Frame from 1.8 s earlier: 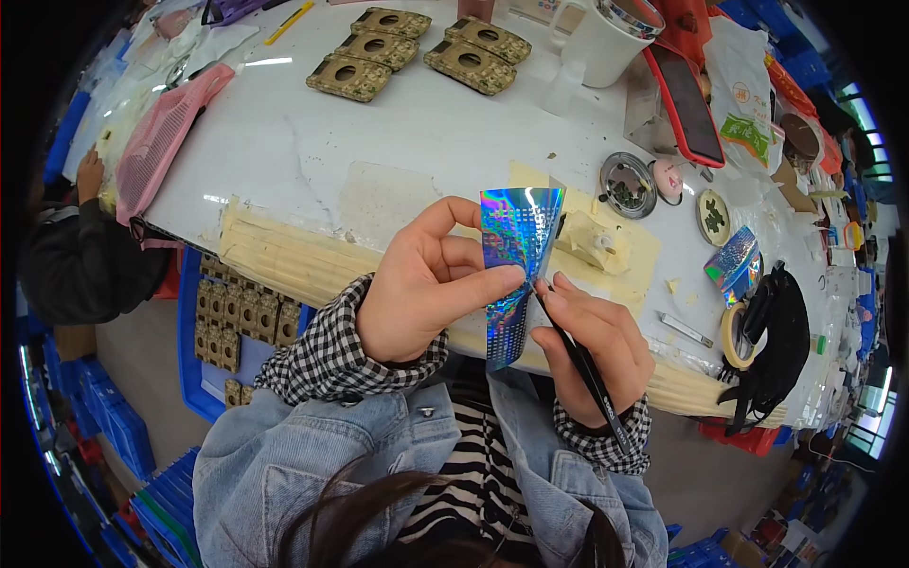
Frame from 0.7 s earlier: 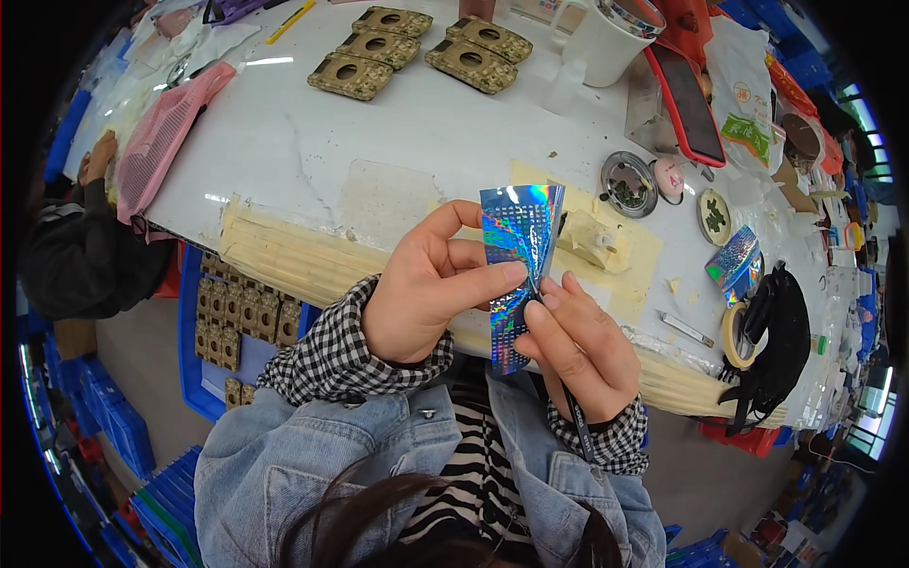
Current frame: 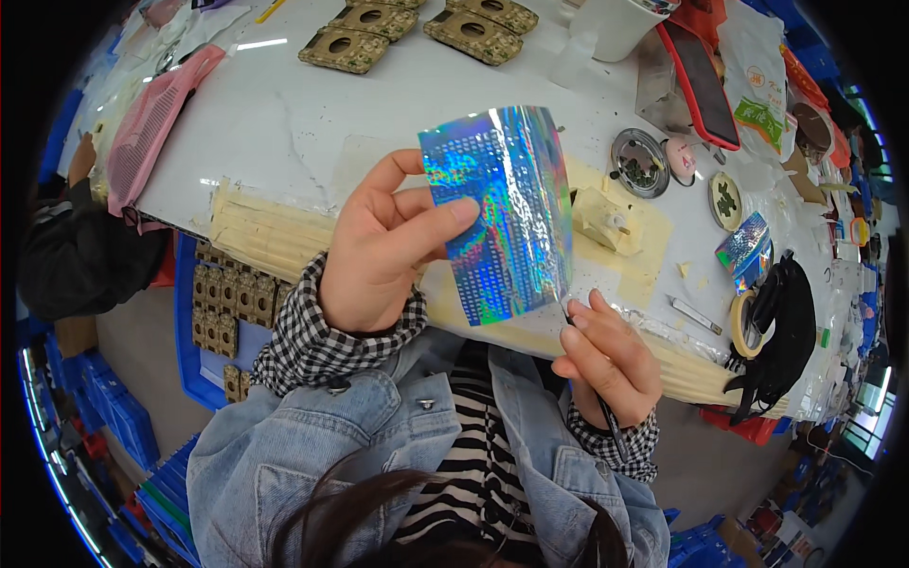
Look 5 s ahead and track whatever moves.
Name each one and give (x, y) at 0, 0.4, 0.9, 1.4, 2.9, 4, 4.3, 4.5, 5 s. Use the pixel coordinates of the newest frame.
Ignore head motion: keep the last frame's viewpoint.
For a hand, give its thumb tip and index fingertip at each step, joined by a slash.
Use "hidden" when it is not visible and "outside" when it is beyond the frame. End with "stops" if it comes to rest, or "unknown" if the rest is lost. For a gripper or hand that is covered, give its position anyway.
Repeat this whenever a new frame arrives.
blue holographic sticker sheet: (500, 216) (481, 200) (478, 203) (482, 207) (520, 251) (521, 256) (529, 250) (486, 217) (467, 197)
black tweezers: (596, 389) (557, 384) (547, 382) (587, 378) (583, 365) (569, 387) (589, 398) (575, 399) (549, 386)
left hand: (467, 204)/(458, 162) (440, 185)/(433, 145) (439, 188)/(436, 146) (446, 195)/(443, 150) (517, 259)/(501, 203) (513, 253)/(504, 206) (501, 240)/(488, 192) (454, 202)/(445, 162) (429, 182)/(421, 145)
right hand: (541, 363)/(558, 331) (524, 344)/(530, 321) (530, 343)/(528, 320) (549, 348)/(562, 316) (525, 326)/(552, 282) (514, 346)/(529, 308) (526, 366)/(545, 328) (528, 367)/(538, 336) (520, 349)/(528, 321)

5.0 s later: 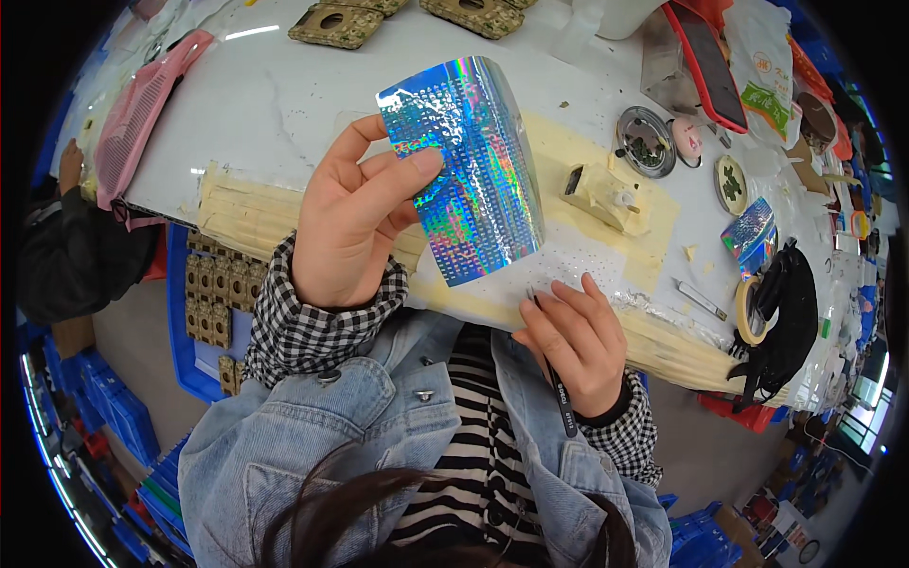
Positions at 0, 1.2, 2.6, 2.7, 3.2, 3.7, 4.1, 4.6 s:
blue holographic sticker sheet: (466, 172) (468, 175) (456, 180) (457, 181) (453, 178) (457, 176) (487, 132) (522, 107)
black tweezers: (552, 372) (554, 372) (552, 371) (552, 372) (548, 369) (611, 366) (741, 320) (757, 235)
left hand: (424, 156)/(416, 119) (423, 161)/(416, 122) (406, 166)/(402, 130) (409, 166)/(404, 129) (408, 165)/(402, 129) (411, 160)/(408, 125) (427, 109)/(426, 68) (459, 96)/(462, 61)
right hand: (522, 333)/(530, 304) (538, 337)/(537, 326) (510, 361)/(540, 330) (508, 365)/(539, 329) (505, 372)/(537, 336) (587, 440)/(585, 323) (705, 289)/(716, 262) (755, 187)/(742, 190)

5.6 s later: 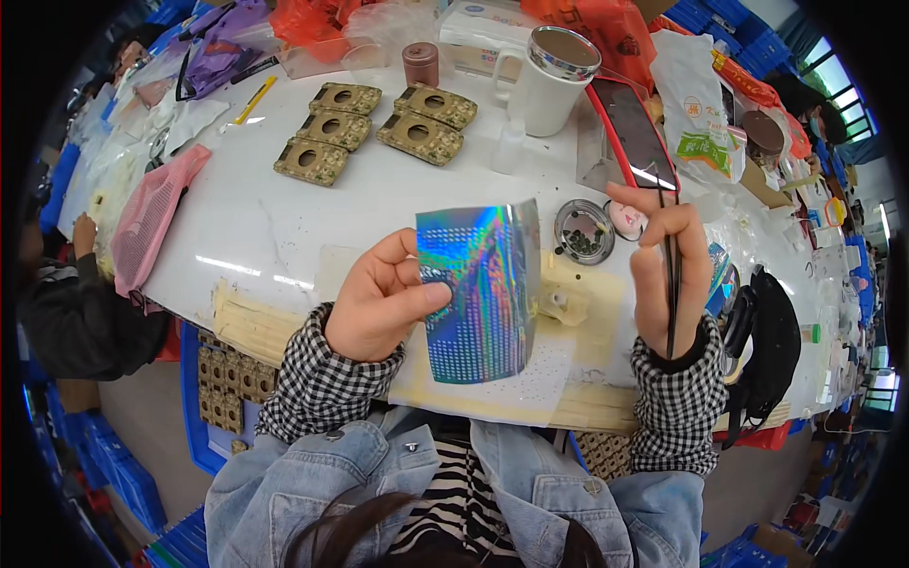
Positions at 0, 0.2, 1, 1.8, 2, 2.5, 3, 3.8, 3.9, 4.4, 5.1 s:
blue holographic sticker sheet: (477, 293) (511, 339) (498, 332) (495, 330) (494, 330) (493, 331) (484, 335) (482, 338) (478, 335) (461, 316) (425, 294)
black tweezers: (672, 273) (622, 308) (694, 215) (681, 200) (675, 201) (688, 223) stops
left hand: (442, 292)/(452, 247) (477, 332)/(484, 290) (462, 327)/(467, 286) (456, 325)/(462, 282) (456, 327)/(462, 282) (453, 331)/(469, 273) (447, 340)/(467, 276) (431, 347)/(455, 279) (429, 345)/(452, 278) (401, 321)/(420, 256) (366, 291)/(394, 243)
right hand: (624, 251)/(644, 240) (552, 319)/(597, 290) (684, 169)/(669, 173) (629, 189)/(678, 170) (627, 187)/(675, 170) (677, 178)/(667, 176) (697, 176)/(681, 182) (691, 178)/(673, 182) (691, 179)/(673, 183) (687, 182)/(673, 188) (685, 184)/(672, 192)

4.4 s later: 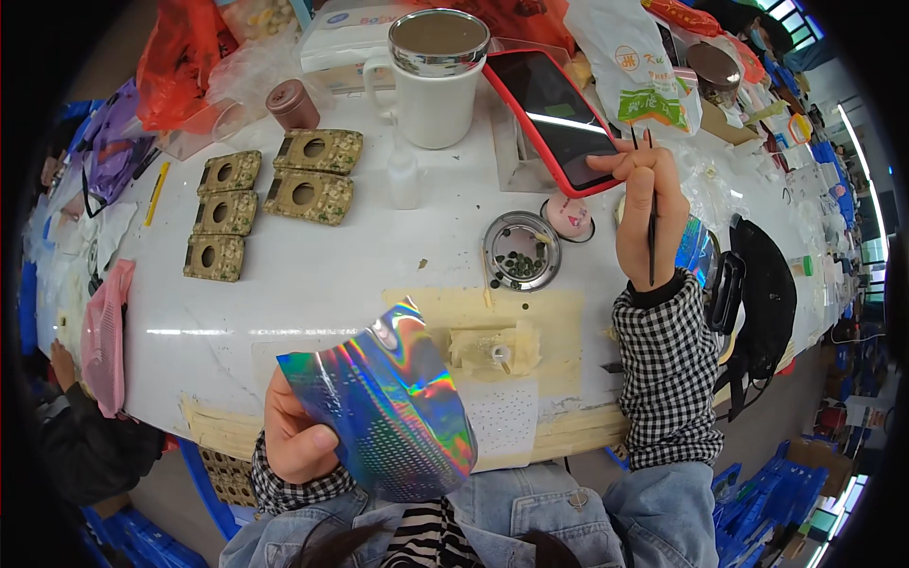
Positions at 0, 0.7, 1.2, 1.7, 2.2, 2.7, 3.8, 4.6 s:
blue holographic sticker sheet: (389, 408) (355, 379) (356, 379) (359, 376) (376, 362) (423, 404) (462, 438) (460, 435)
black tweezers: (650, 210) (650, 212) (649, 212) (651, 212) (655, 213) (738, 342) (533, 504) (518, 507)
left hand: (329, 433)/(331, 353) (291, 403)/(311, 329) (296, 401)/(313, 326) (293, 397)/(319, 326) (328, 382)/(329, 309) (388, 408)/(376, 365) (450, 447)/(433, 391) (447, 442)/(425, 392)
right hand: (635, 164)/(618, 172) (632, 169)/(618, 179) (633, 166)/(617, 178) (632, 166)/(619, 178) (636, 164)/(621, 170) (729, 422)/(698, 272) (490, 471)/(490, 468) (478, 471)/(480, 464)

